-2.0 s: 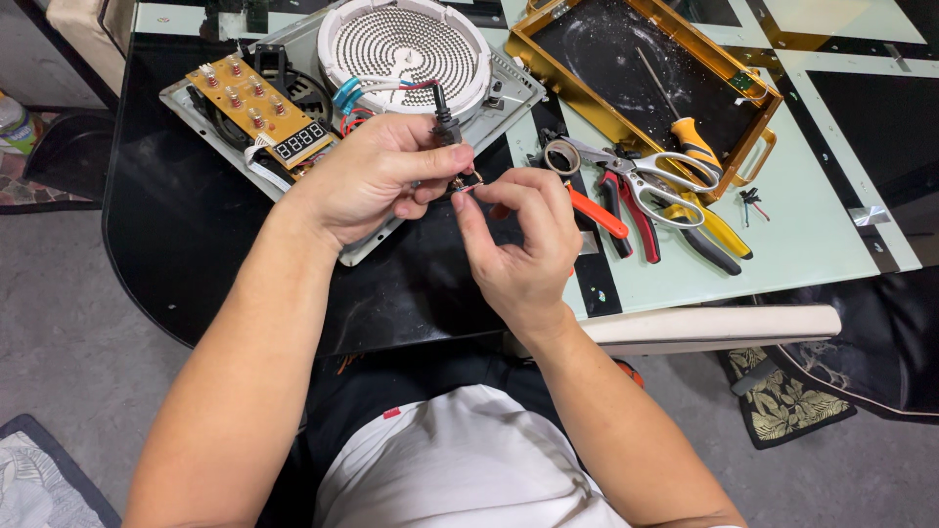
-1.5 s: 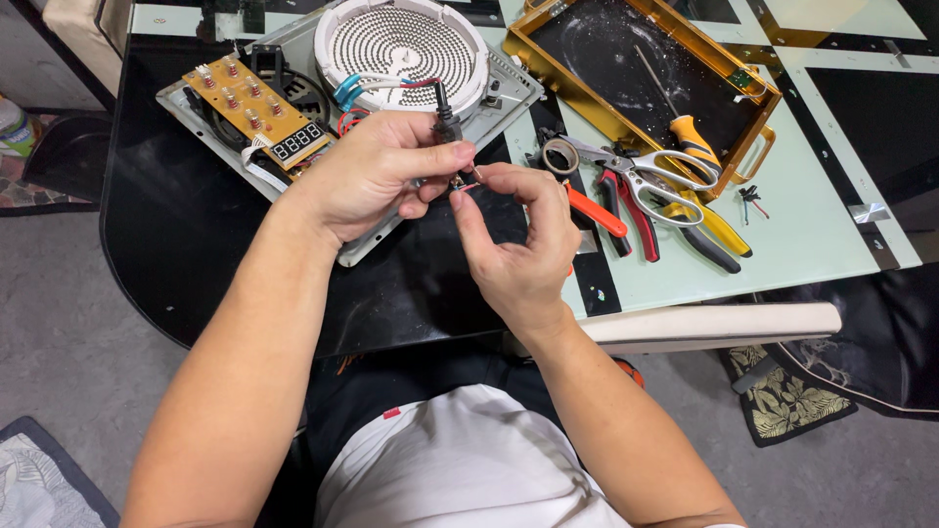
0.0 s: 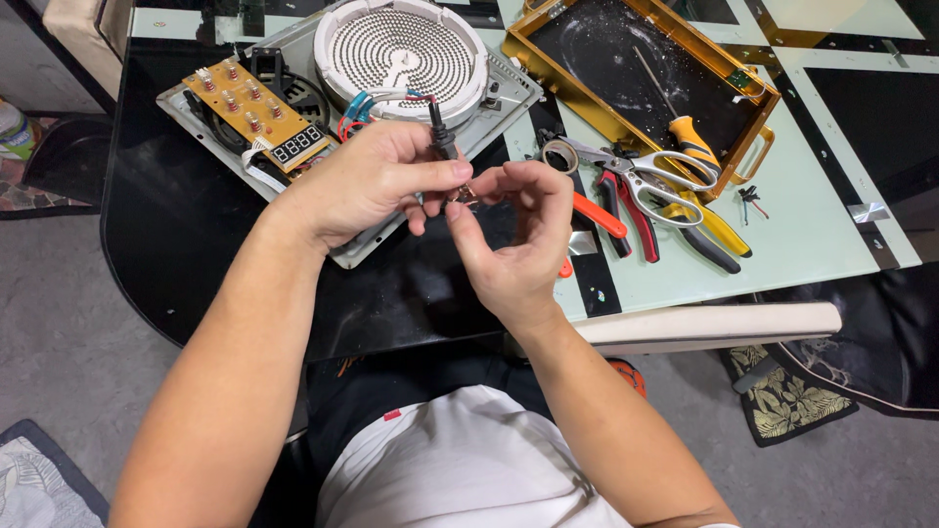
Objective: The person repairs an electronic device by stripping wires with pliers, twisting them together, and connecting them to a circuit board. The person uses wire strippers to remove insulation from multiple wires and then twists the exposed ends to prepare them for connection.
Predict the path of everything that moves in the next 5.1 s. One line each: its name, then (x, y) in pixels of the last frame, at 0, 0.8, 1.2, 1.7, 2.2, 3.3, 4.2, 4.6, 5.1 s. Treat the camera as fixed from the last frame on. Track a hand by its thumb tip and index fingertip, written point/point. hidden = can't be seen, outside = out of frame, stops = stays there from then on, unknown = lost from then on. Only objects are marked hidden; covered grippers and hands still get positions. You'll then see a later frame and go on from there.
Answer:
short cable piece with black strain relief, red and blue leads and blue terminals: (442, 138) (415, 152) (418, 155) (414, 169) (417, 166) (418, 181) (418, 191) (423, 190) (434, 188)
black power cord with stripped wire ends: (461, 197) (441, 208) hidden hidden hidden hidden (426, 221) (435, 212) (443, 209)
left hand: (465, 170)/(465, 186) (437, 186)/(446, 195) (439, 189)/(451, 199) (443, 199)/(458, 180) (436, 200)/(445, 190) (427, 218)/(437, 190) (420, 223)/(431, 188) (416, 217)/(431, 177) (425, 213)/(428, 171)
right hand: (453, 207)/(510, 171) (430, 218)/(483, 170) (441, 217)/(484, 163) (449, 216)/(475, 156) (439, 229)/(480, 164) (435, 237)/(469, 176) (433, 238)/(463, 189) (426, 239)/(469, 182) (434, 223)/(480, 176)

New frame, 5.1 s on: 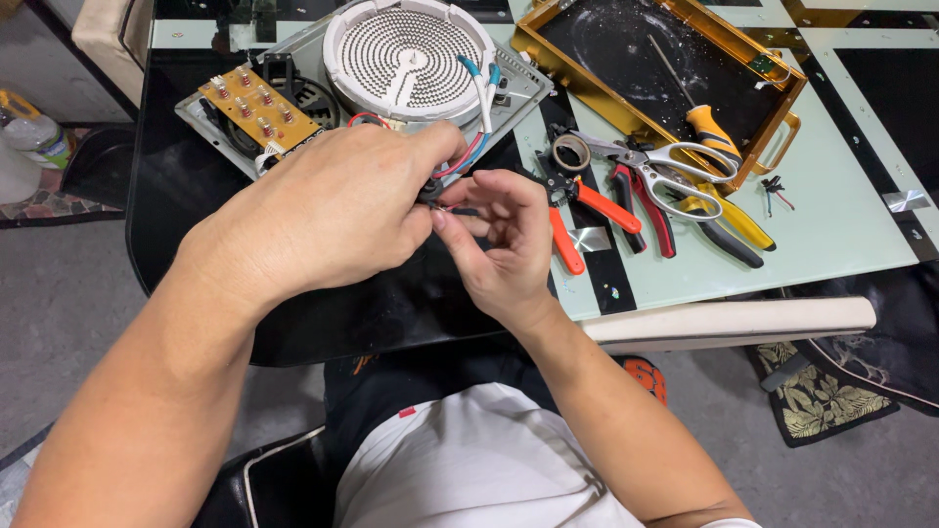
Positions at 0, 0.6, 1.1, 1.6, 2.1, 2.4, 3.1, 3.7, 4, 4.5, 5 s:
short cable piece with black strain relief, red and blue leads and blue terminals: (431, 188) (434, 184) (441, 168) (452, 164) (462, 157) (473, 156) (389, 145) (329, 114) (338, 120) (351, 125) (347, 128)
black power cord with stripped wire ends: (445, 208) hidden hidden hidden (456, 182) (464, 188) (438, 166) (426, 150) (418, 155) (412, 157) (420, 163)
left hand: (423, 213)/(425, 171) (429, 206)/(432, 160) (441, 201)/(439, 149) (438, 191)/(437, 157) (446, 185)/(452, 140) (453, 187)/(464, 135) (406, 172)/(410, 120) (377, 137)/(350, 89) (385, 143)/(355, 97) (394, 144)/(369, 95) (387, 152)/(369, 96)
right hand: (437, 222)/(481, 174) (443, 210)/(499, 149) (450, 205)/(502, 141) (455, 202)/(501, 133) (460, 198)/(512, 160) (460, 202)/(512, 175) (445, 181)/(473, 172) (432, 164)/(448, 155) (425, 167)/(444, 158) (417, 167)/(433, 152) (423, 174)/(443, 155)

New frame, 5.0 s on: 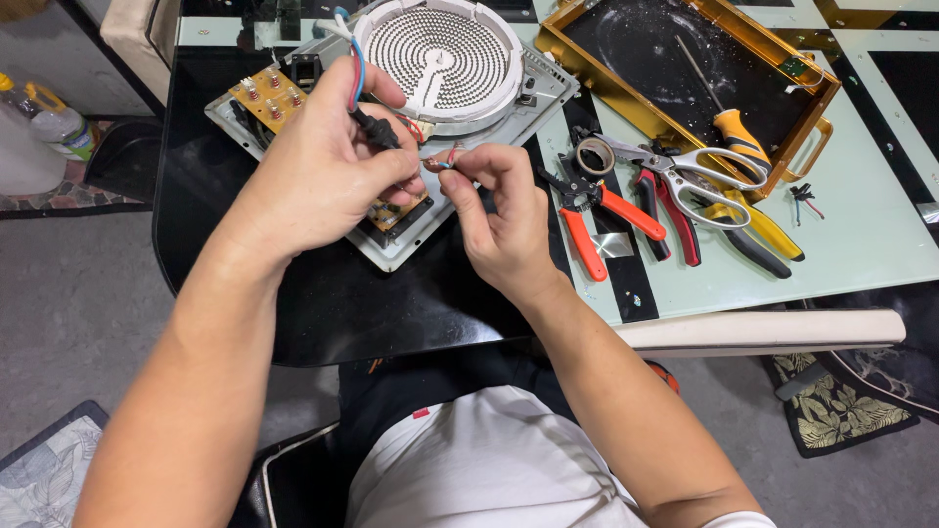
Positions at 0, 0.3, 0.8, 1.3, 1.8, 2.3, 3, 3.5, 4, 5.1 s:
short cable piece with black strain relief, red and blue leads and blue terminals: (377, 131) (378, 129) (382, 130) (388, 132) (403, 127) (423, 127) (436, 149) (436, 136) (413, 132) (414, 243)
black power cord with stripped wire ends: (446, 166) (447, 171) (447, 169) (447, 166) (451, 165) hidden hidden (453, 174) hidden (464, 184)
left hand: (416, 155)/(399, 99) (416, 160)/(400, 99) (413, 157)/(398, 96) (417, 156)/(404, 98) (432, 156)/(420, 98) (446, 156)/(441, 104) (445, 169)/(446, 106) (468, 196)/(448, 130) (465, 148)/(459, 167) (451, 199)/(445, 237)
right hand: (449, 177)/(469, 158) (447, 182)/(468, 167) (448, 179)/(474, 166) (447, 177)/(473, 165) (451, 177)/(460, 158) (455, 177)/(462, 158) (462, 173)/(459, 157) (479, 175)/(481, 169) (469, 175)/(474, 166) (461, 219)/(467, 207)

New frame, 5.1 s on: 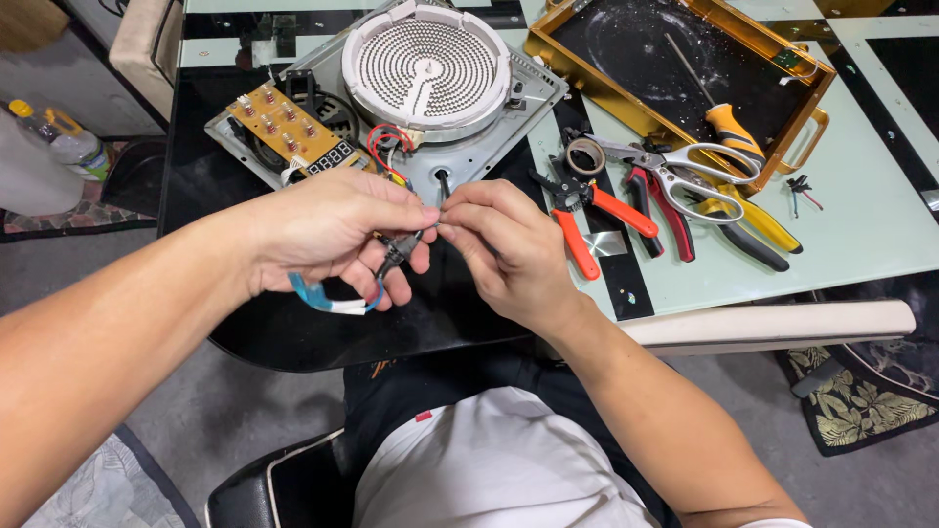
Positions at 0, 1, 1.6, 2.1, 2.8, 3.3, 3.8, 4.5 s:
short cable piece with black strain relief, red and blue leads and blue terminals: (398, 252) (391, 244) (347, 280) (364, 116) (417, 208) (422, 203) (393, 197) (406, 269)
left hand: (432, 208)/(430, 245) (428, 193)/(428, 238) (435, 254)/(433, 264) (455, 235)/(453, 212) (445, 215)/(432, 208) (444, 204)/(424, 201) (423, 208)/(407, 200) (442, 278)/(431, 279)
right hand: (444, 227)/(448, 215) (453, 236)/(451, 229) (444, 253)/(448, 242) (470, 222)/(457, 216) (461, 221)/(468, 191) (460, 217)/(469, 201) (461, 219)/(473, 185) (458, 282)/(453, 254)

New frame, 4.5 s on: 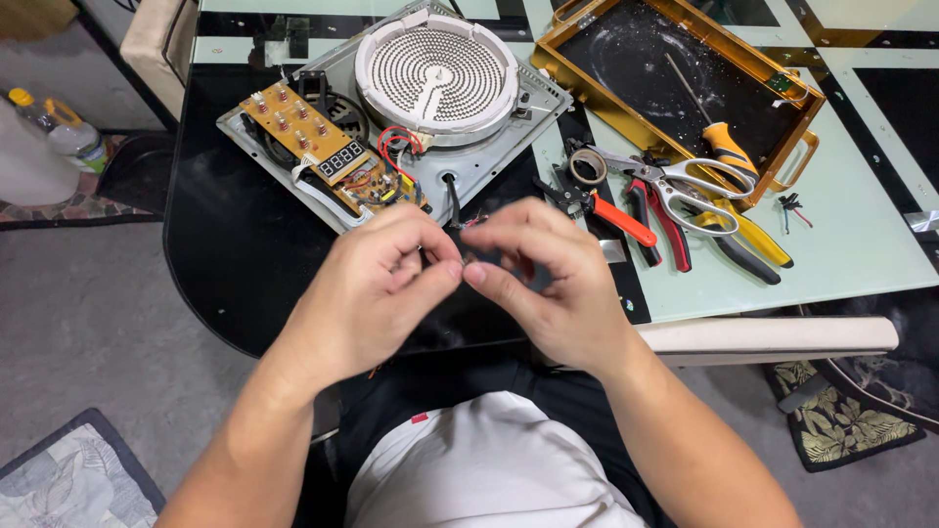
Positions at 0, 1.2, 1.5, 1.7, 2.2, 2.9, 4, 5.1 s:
short cable piece with black strain relief, red and blue leads and blue terminals: (424, 261) (451, 303) (457, 299) (454, 270) (445, 263) (444, 263) (461, 284) (457, 305)
left hand: (459, 271)/(447, 272) (484, 261)/(490, 258) (481, 264)/(484, 253) (484, 276)/(488, 252) (474, 262)/(469, 250) (479, 258)/(469, 251) (491, 275)/(478, 269) (457, 307)/(442, 299)
right hand: (473, 276)/(470, 248) (522, 266)/(510, 272) (528, 257)/(515, 264) (521, 257)/(511, 257) (505, 262)/(509, 228) (495, 258)/(503, 238) (512, 260)/(510, 252) (479, 284)/(470, 287)

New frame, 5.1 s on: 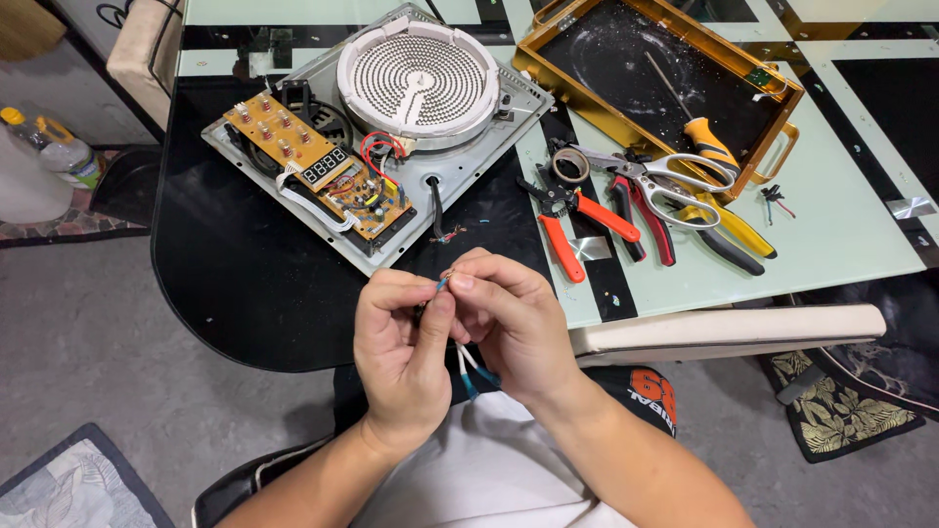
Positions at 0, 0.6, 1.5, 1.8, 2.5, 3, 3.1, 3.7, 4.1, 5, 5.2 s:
short cable piece with black strain relief, red and blue leads and blue terminals: (445, 299) (445, 301) (432, 298) (425, 298) (402, 248) (411, 243) (412, 240) (447, 211) (447, 208) (395, 259) (377, 248)
left hand: (445, 301)/(430, 294) (447, 304)/(434, 295) (433, 303)/(420, 295) (426, 297)/(408, 290) (433, 235)/(401, 226) (443, 229)/(411, 225) (444, 225)/(412, 221) (478, 216)/(453, 194) (475, 214)/(451, 188) (415, 228)/(410, 215) (412, 217)/(395, 209)
right hand: (466, 279)/(458, 282) (470, 275)/(467, 276) (456, 283)/(449, 280) (444, 285)/(443, 288) (456, 240)/(459, 199) (467, 225)/(467, 190) (471, 222)/(472, 189) (493, 224)/(487, 205) (491, 228)/(491, 211) (462, 221)/(469, 176) (451, 214)/(454, 188)

